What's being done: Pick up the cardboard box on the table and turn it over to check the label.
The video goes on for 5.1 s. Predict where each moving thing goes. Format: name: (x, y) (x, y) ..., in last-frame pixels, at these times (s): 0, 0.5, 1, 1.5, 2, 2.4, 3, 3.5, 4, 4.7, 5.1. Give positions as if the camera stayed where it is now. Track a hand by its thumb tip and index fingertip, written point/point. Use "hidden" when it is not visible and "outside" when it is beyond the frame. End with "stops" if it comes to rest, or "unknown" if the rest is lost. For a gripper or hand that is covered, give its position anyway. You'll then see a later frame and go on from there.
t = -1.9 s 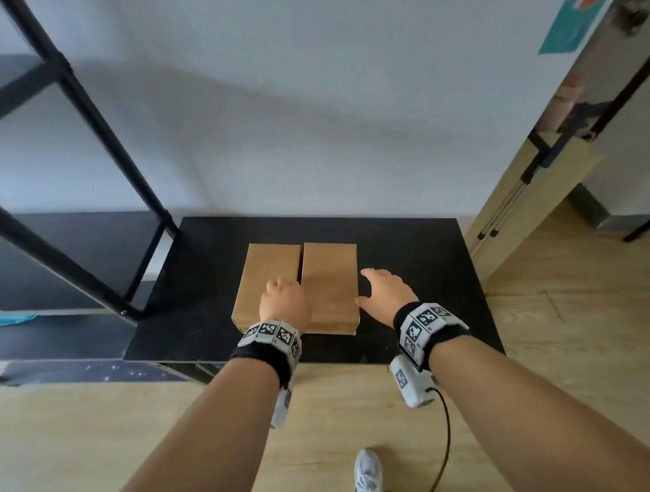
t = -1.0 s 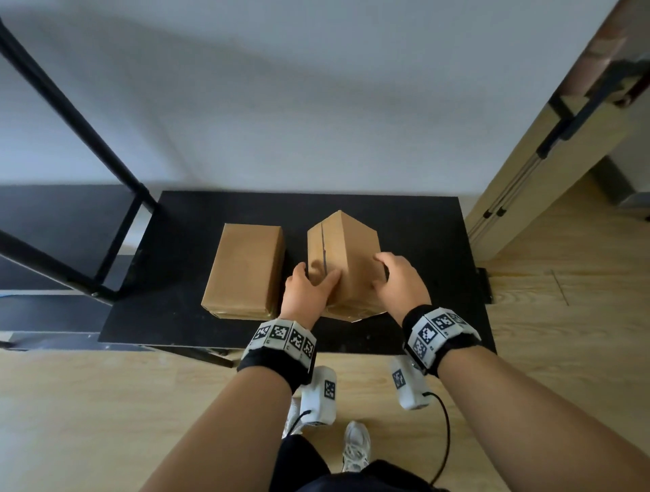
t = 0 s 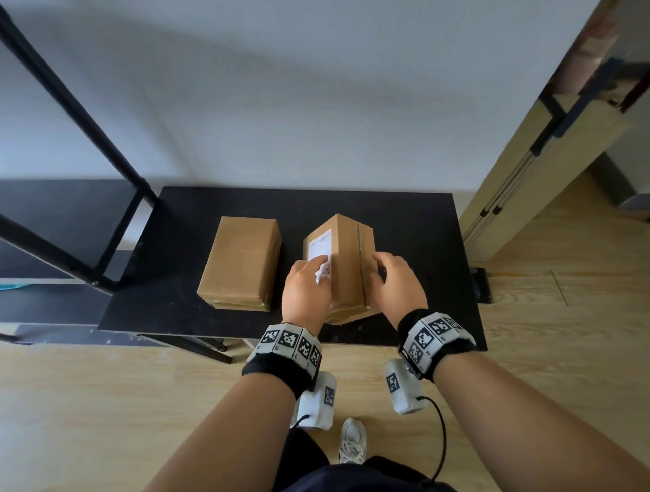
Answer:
cardboard box with shipping label: (341, 268) (365, 276) (350, 286) (349, 287) (344, 281) (344, 282) (350, 216) (360, 126) (375, 60) (398, 6) (403, 20)
left hand: (322, 272)/(322, 253) (345, 288)/(325, 273) (323, 266)/(315, 239) (336, 277)/(313, 257) (329, 282)/(309, 290) (325, 285)/(318, 287) (326, 226)/(310, 219) (307, 137)/(309, 131) (302, 100)/(300, 79) (302, 97)/(287, 52) (314, 91)/(298, 52)
right hand: (373, 271)/(373, 253) (377, 285)/(387, 282) (372, 294)/(373, 263) (382, 274)/(391, 246) (361, 285)/(372, 278) (361, 286)/(367, 281) (382, 212)/(377, 223) (415, 127)/(390, 135) (445, 76)/(423, 59) (474, 58)/(458, 7) (483, 55)/(465, 30)

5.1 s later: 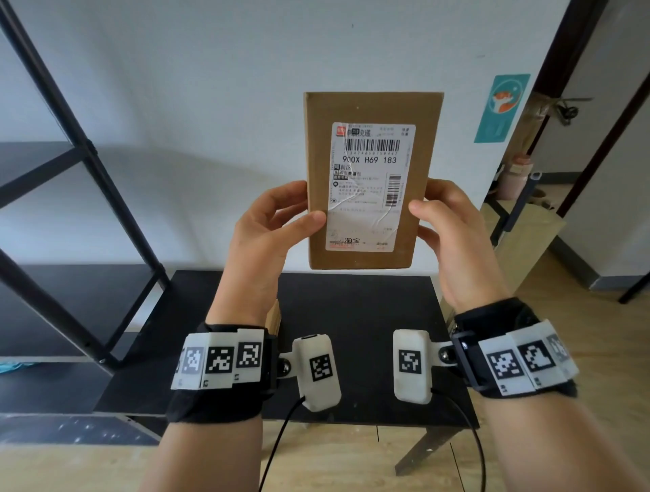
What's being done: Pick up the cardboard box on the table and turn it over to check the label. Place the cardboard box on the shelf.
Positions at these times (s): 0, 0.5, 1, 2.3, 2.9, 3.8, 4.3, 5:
cardboard box with shipping label: (370, 181) (362, 191) (356, 202) outside outside outside outside outside
left hand: (319, 216)/(309, 193) (318, 207)/(309, 198) (311, 214)/(303, 211) outside outside outside outside outside
right hand: (416, 199)/(405, 185) (412, 200)/(398, 207) (402, 207)/(394, 217) outside outside outside outside outside

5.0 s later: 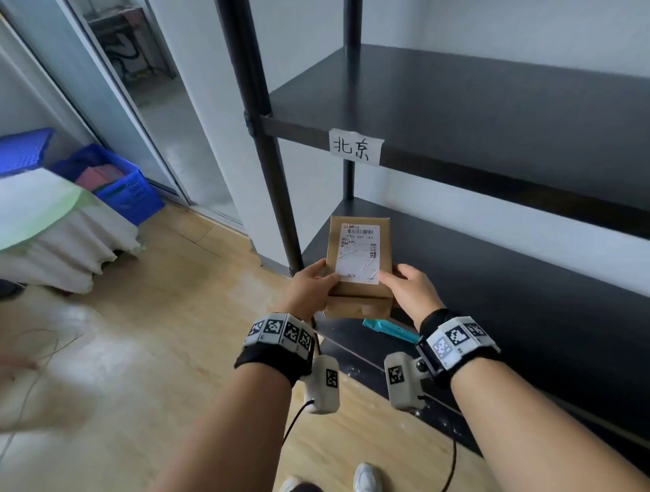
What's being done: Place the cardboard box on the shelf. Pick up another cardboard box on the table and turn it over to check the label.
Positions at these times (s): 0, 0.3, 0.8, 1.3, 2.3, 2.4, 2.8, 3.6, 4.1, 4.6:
cardboard box with shipping label: (359, 265) (356, 236) (352, 226) (349, 232) hidden hidden hidden hidden hidden hidden
left hand: (340, 271)/(335, 256) (339, 250)/(332, 240) (331, 240)/(326, 231) (415, 289)/(425, 257) unknown
right hand: (377, 271)/(376, 271) (366, 251)/(382, 244) (372, 253)/(391, 247) (455, 334)/(470, 328) unknown

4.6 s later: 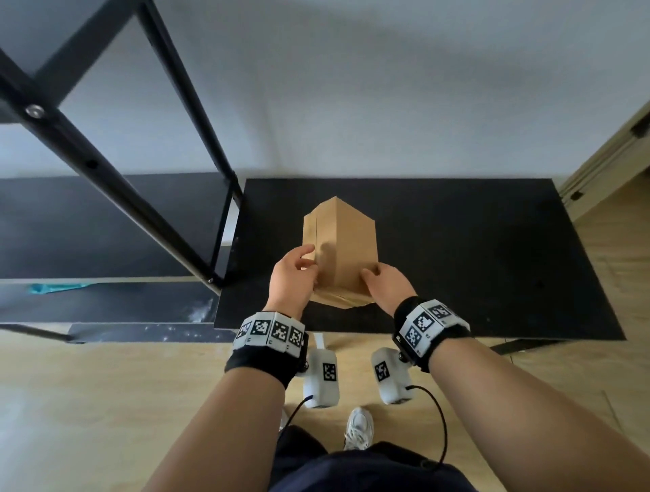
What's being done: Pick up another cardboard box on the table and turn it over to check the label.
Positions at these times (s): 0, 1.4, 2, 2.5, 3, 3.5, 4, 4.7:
cardboard box with shipping label: (341, 252) (358, 268) (340, 276) (347, 276) (349, 271) (343, 274) (346, 219) (357, 87)
left hand: (313, 263)/(309, 244) (328, 275)/(318, 266) (317, 274)/(300, 234) (338, 308)/(323, 241) (337, 270)/(309, 260) (327, 275)/(316, 287) (332, 223)/(321, 231) (309, 101)/(297, 88)
right hand: (362, 270)/(367, 274) (376, 276)/(390, 268) (369, 278)/(365, 245) (380, 264)/(374, 237) (370, 275)/(393, 246) (358, 274)/(365, 272) (368, 218)/(372, 215) (407, 89)/(403, 67)

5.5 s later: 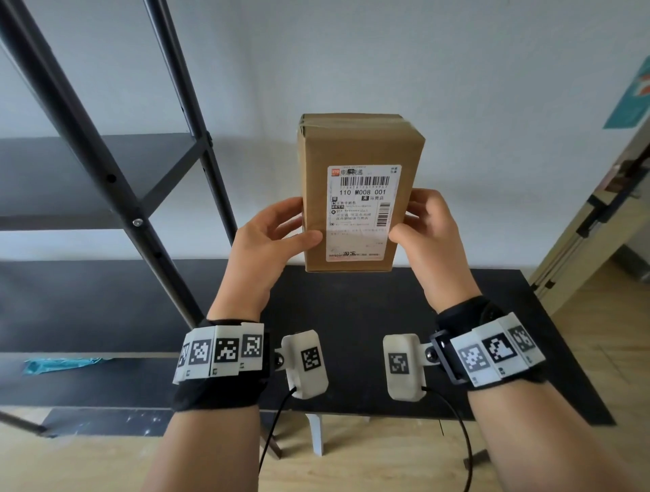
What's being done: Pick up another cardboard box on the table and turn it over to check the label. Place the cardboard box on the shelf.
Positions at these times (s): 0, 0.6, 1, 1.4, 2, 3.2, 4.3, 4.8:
cardboard box with shipping label: (356, 193) (356, 197) (352, 200) (346, 205) (228, 236) outside outside outside
left hand: (318, 232)/(305, 199) (311, 208)/(304, 203) (306, 206)/(303, 212) (299, 211)/(296, 218) (156, 262)/(168, 243) outside outside outside
right hand: (386, 220)/(394, 200) (393, 209)/(396, 207) (393, 202)/(395, 206) (386, 202)/(390, 210) (266, 217)/(283, 219) outside outside outside

